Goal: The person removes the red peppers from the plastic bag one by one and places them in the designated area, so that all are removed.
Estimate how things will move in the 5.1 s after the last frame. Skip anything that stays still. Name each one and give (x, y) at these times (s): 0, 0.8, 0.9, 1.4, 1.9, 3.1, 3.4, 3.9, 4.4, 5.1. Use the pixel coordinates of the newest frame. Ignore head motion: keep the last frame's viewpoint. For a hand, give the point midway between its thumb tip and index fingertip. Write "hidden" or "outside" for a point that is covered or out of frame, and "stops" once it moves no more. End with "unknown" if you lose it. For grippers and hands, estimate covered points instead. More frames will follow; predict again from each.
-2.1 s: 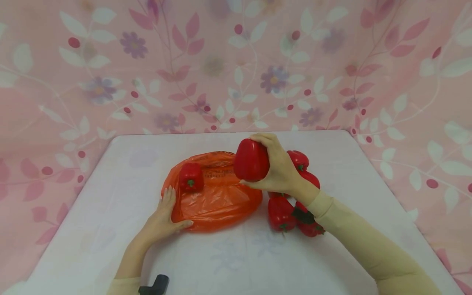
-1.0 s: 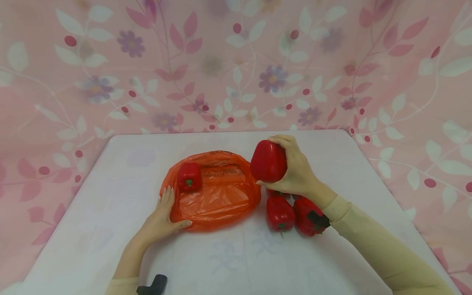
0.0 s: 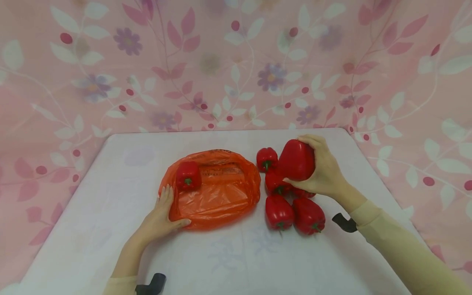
red bell pepper: (296, 160) (317, 159) (319, 159) (326, 158) (324, 166) (319, 170) stops
right hand: (291, 159) (314, 159) (317, 159) (325, 157) (322, 167) (309, 158) (298, 155) (275, 157) (242, 162) (218, 164)

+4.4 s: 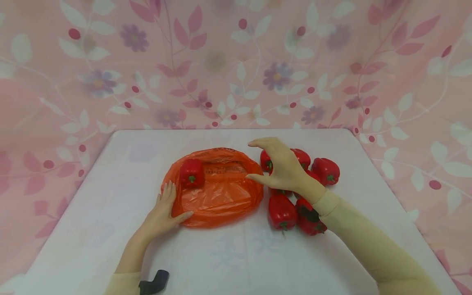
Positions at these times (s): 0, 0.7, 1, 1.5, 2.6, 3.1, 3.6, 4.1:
red bell pepper: (192, 173) (192, 173) (192, 173) (192, 173) (189, 171) (192, 167) (200, 161) (210, 160)
right hand: (247, 161) (222, 162) (211, 163) (188, 162) (183, 171) (185, 165) (190, 160) (201, 158)

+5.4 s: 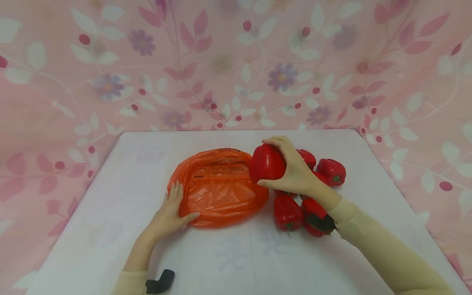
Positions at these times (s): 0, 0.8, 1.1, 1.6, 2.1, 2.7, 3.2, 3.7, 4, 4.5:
red bell pepper: (267, 164) (291, 168) (305, 170) (320, 174) (334, 183) (346, 194) (343, 202) (340, 201) (340, 206) (340, 206)
right hand: (259, 161) (285, 163) (299, 166) (316, 171) (327, 182) (340, 195) (336, 204) (334, 200) (331, 191) unknown

